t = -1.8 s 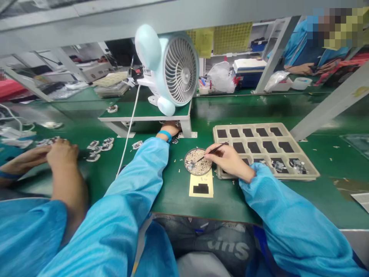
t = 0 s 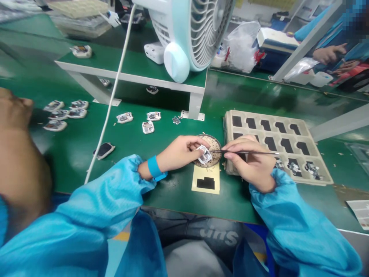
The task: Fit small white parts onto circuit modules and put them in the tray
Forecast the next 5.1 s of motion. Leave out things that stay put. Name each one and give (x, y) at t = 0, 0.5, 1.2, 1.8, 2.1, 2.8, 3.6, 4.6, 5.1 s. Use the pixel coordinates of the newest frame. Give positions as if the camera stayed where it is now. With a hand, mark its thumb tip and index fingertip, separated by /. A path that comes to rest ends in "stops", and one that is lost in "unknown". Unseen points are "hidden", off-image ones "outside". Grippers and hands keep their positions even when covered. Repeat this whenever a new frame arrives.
black tweezers: (242, 152) (237, 155) (238, 154) (239, 153) (236, 151) (294, 145) (297, 151) (228, 137) (226, 136)
small white plastic casing: (204, 155) (203, 157) (203, 157) (202, 156) (202, 155) (203, 149) (203, 149) (202, 138) (206, 138)
small dark circuit module: (278, 164) (278, 164) (278, 164) (278, 164) (278, 164) (278, 164) (282, 145) (204, 140) (206, 140)
left hand: (204, 152)/(209, 147) (203, 155)/(210, 150) (202, 154)/(209, 150) (200, 155)/(209, 149) (201, 153)/(209, 148) (209, 149)/(207, 143) (210, 151)/(209, 143) (197, 129)/(202, 128) (203, 140)/(208, 130)
right hand: (226, 153)/(229, 151) (220, 156)/(220, 155) (219, 157)/(221, 153) (221, 156)/(222, 154) (222, 155)/(222, 155) (280, 147)/(280, 148) (283, 148)/(281, 141) (209, 145)/(210, 145) (210, 145)/(210, 147)

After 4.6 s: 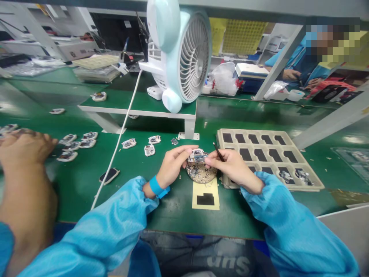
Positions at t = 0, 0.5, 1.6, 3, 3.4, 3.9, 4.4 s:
black tweezers: (219, 153) (218, 153) (218, 154) (219, 155) (215, 159) (216, 156) (220, 158)
left hand: (193, 148)/(197, 147) (198, 158)/(203, 149) (202, 165)/(203, 148) (198, 155)/(203, 149) (202, 162)/(201, 150) (204, 163)/(200, 156) (201, 163)/(202, 158)
right hand: (204, 162)/(205, 162) (205, 162)/(206, 163) (205, 159)/(210, 165) (206, 158)/(206, 151) (203, 164)/(203, 157) (202, 164)/(202, 160) (212, 158)/(208, 156)

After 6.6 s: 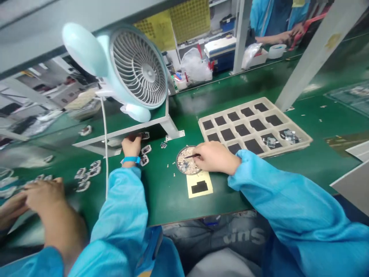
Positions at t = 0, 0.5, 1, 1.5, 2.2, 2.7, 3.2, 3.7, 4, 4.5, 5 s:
black tweezers: (193, 156) (209, 130) (197, 162) (196, 166) (196, 166) (203, 146) (201, 153) (200, 153) (199, 154) (201, 150) (200, 149)
small white plastic casing: (146, 149) (146, 149) (173, 153) (178, 158) (181, 161) (182, 162) (182, 161) (182, 162) (182, 161) (179, 160) (178, 160)
left hand: (141, 136)/(139, 135) (153, 152)/(145, 148) (178, 152)/(179, 144) (184, 156)/(181, 152) (187, 158)/(184, 155) (186, 159)/(184, 156) (186, 158)/(184, 156) (186, 158)/(185, 156) (185, 156)/(185, 155) (182, 154)/(184, 151) (182, 154)/(183, 150)
right hand: (197, 156)/(196, 158) (202, 128)/(204, 143) (188, 171)/(193, 166) (188, 177)/(193, 174) (188, 177)/(193, 173) (191, 154)/(194, 153) (191, 159)/(189, 156) (190, 159)/(188, 157) (190, 159)/(188, 157) (190, 157)/(191, 154) (190, 155)/(192, 155)

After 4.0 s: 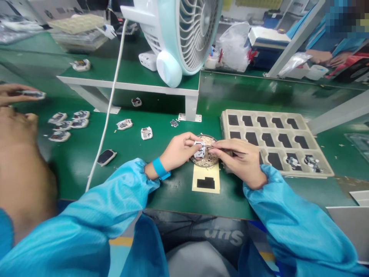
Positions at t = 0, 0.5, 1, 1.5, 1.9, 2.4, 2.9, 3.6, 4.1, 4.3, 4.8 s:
black tweezers: (229, 149) (231, 146) (229, 144) (228, 144) (235, 141) (203, 152) (225, 144) (223, 149) (223, 145) stops
small white plastic casing: (199, 149) (199, 147) (199, 147) (199, 147) (195, 143) (192, 132) (195, 141) (205, 147) stops
small dark circuit module: hidden hidden hidden hidden hidden (195, 153) (198, 151) (204, 148) (206, 145) stops
left hand: (203, 145)/(201, 143) (204, 142)/(203, 139) (204, 142)/(204, 138) (204, 144)/(205, 139) (200, 136)/(201, 132) (190, 127)/(192, 123) (203, 140)/(197, 134) (202, 139)/(207, 138) (205, 153)/(210, 137) stops
right hand: (214, 151)/(213, 148) (215, 148)/(215, 146) (215, 147)/(215, 147) (215, 147)/(215, 148) (223, 145)/(219, 150) (195, 158)/(197, 151) (218, 148)/(218, 143) (209, 152)/(208, 155) (211, 149)/(211, 154) (212, 147)/(212, 154) (211, 147)/(215, 154)

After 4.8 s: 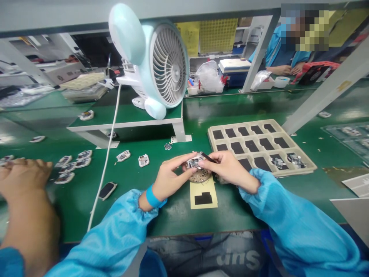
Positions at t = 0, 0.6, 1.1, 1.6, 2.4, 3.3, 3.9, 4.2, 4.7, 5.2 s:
black tweezers: (209, 158) (213, 156) (211, 159) (209, 161) (212, 157) (224, 162) (213, 161) (214, 160) (215, 161) (212, 165)
small white plastic casing: (194, 162) (195, 161) (196, 163) (193, 163) (194, 164) (190, 159) (189, 161) (186, 161) (191, 169) (194, 165)
small dark circuit module: (194, 162) (195, 162) (196, 164) (193, 163) (194, 165) (190, 159) (189, 161) (187, 160) (192, 169) (194, 165)
left hand: (196, 169)/(196, 154) (198, 170)/(196, 153) (198, 169)/(199, 154) (197, 166)/(198, 158) (196, 167)/(197, 158) (192, 160)/(189, 157) (193, 160)/(193, 156) (189, 158)/(192, 155) (195, 167)/(197, 160) (197, 170)/(196, 161)
right hand: (198, 164)/(205, 169) (197, 167)/(200, 156) (198, 167)/(200, 164) (195, 166)/(201, 167) (196, 166)/(196, 163) (220, 149)/(217, 160) (212, 161)/(206, 160) (217, 160)/(211, 159) (209, 163)/(206, 161) (199, 165)/(199, 163)

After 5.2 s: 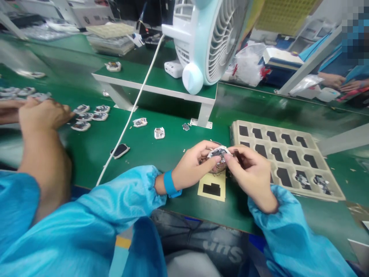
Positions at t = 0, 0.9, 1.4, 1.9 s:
black tweezers: (239, 160) (233, 156) (236, 163) (229, 158)
left hand: (222, 160)/(221, 150) (219, 158)/(216, 154) (214, 160)/(221, 157) (211, 155)/(214, 153)

